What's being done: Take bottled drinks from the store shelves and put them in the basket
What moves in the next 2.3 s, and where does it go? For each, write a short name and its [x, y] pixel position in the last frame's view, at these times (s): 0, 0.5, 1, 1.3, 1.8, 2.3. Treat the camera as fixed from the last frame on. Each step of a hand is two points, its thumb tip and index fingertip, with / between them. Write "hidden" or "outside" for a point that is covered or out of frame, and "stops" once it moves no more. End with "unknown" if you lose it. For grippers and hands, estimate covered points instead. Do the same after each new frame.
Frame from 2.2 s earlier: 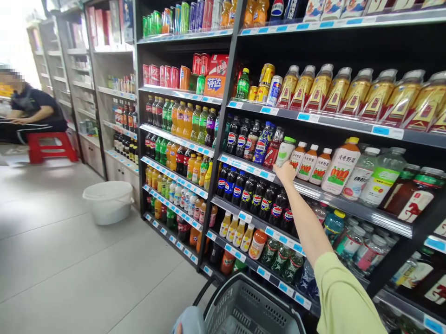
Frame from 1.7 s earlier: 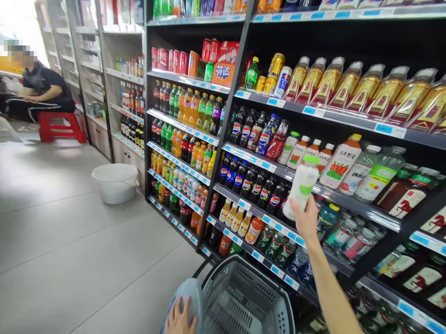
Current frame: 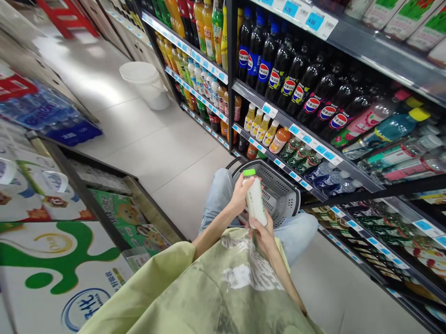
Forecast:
left hand: [255, 177]/[253, 175] [251, 176]/[247, 172] [250, 177]/[243, 173] [250, 177]/[241, 175] [250, 186]/[250, 185] [248, 194]/[243, 193]
right hand: [253, 218]/[255, 209] [252, 216]/[250, 211] [265, 209]/[249, 220] [248, 218]/[256, 210] [267, 212]/[254, 220] [297, 225]/[298, 223]

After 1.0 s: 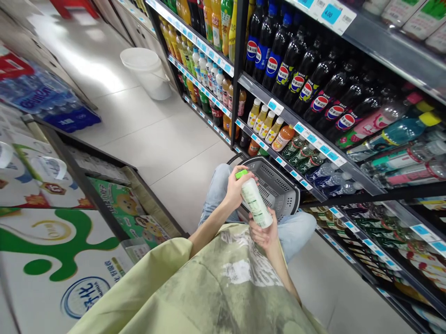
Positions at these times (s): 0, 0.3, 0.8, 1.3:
left hand: [253, 174]/[246, 170] [253, 174]/[244, 171] [251, 183]/[251, 181] [248, 191]/[244, 189]
right hand: [266, 206]/[250, 216] [249, 214]/[257, 206] [267, 209]/[254, 217] [295, 223]/[297, 222]

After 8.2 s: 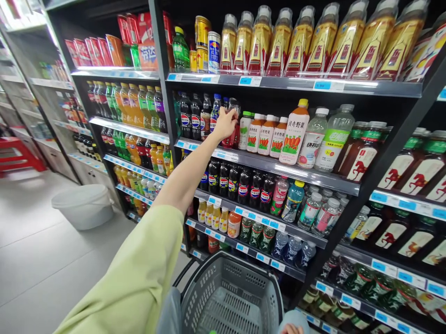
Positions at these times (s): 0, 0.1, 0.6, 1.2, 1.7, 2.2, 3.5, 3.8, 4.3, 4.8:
red Sting drink bottle: [231, 126] [234, 127] [243, 153] [235, 270] [215, 312] [208, 308] [203, 304] [200, 313] [202, 305] [203, 315]
left hand: [238, 121]/[239, 116] [241, 124]/[242, 117] [252, 134]/[258, 128] [242, 233]/[250, 224] [222, 257]/[222, 229] [195, 244]/[217, 242] [203, 245]/[203, 254] [205, 249]/[201, 248] [208, 252]/[205, 244] [203, 251]/[199, 246]

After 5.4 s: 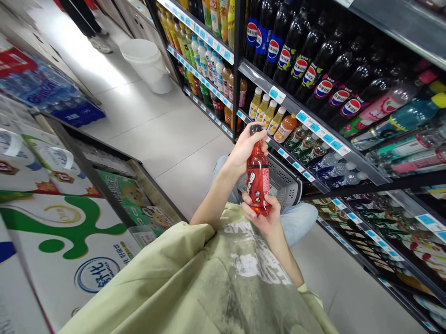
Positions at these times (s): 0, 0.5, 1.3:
red Sting drink bottle: [258, 174] [256, 180] [244, 176]
left hand: [270, 130]/[264, 125] [263, 160]/[259, 156] [242, 177]/[240, 175]
right hand: [263, 195]/[247, 187] [245, 195]/[253, 190] [300, 217]/[300, 216]

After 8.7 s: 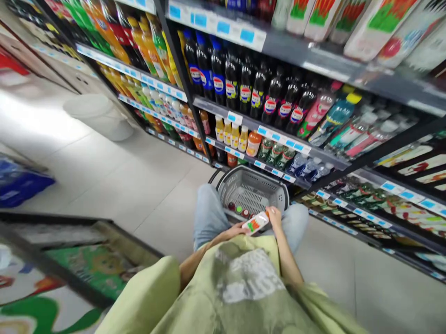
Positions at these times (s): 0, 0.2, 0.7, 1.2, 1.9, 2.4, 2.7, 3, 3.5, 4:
small carrot juice bottle with white cap: [257, 222] [256, 226] [256, 223] [256, 221] [256, 218] [254, 219] [256, 219] [253, 219] [256, 218] [264, 209]
left hand: [249, 233]/[250, 231] [251, 239]/[252, 231] [251, 240]/[251, 227] [251, 236]/[252, 224] [248, 218]/[252, 225] [251, 227]/[248, 219] [249, 218]/[251, 226] [250, 220]/[248, 214] [247, 217]/[250, 229] [239, 217]/[240, 209]
right hand: [266, 206]/[269, 214] [265, 209]/[267, 214] [265, 211]/[265, 212] [264, 208]/[265, 206] [266, 207]/[267, 213] [266, 208]/[268, 215] [267, 207]/[269, 214] [266, 209]/[267, 216] [266, 206]/[268, 214] [271, 206]/[274, 211]

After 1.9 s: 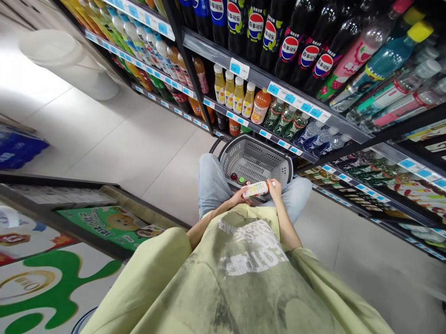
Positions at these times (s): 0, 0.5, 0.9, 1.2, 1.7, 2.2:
small carrot juice bottle with white cap: [256, 188] [255, 189] [257, 189] [254, 189] [256, 188] [265, 180]
left hand: [249, 188]/[252, 194] [251, 196]/[249, 189] [250, 187]/[252, 195] [251, 190]/[248, 184] [248, 187]/[250, 198] [240, 186]/[241, 179]

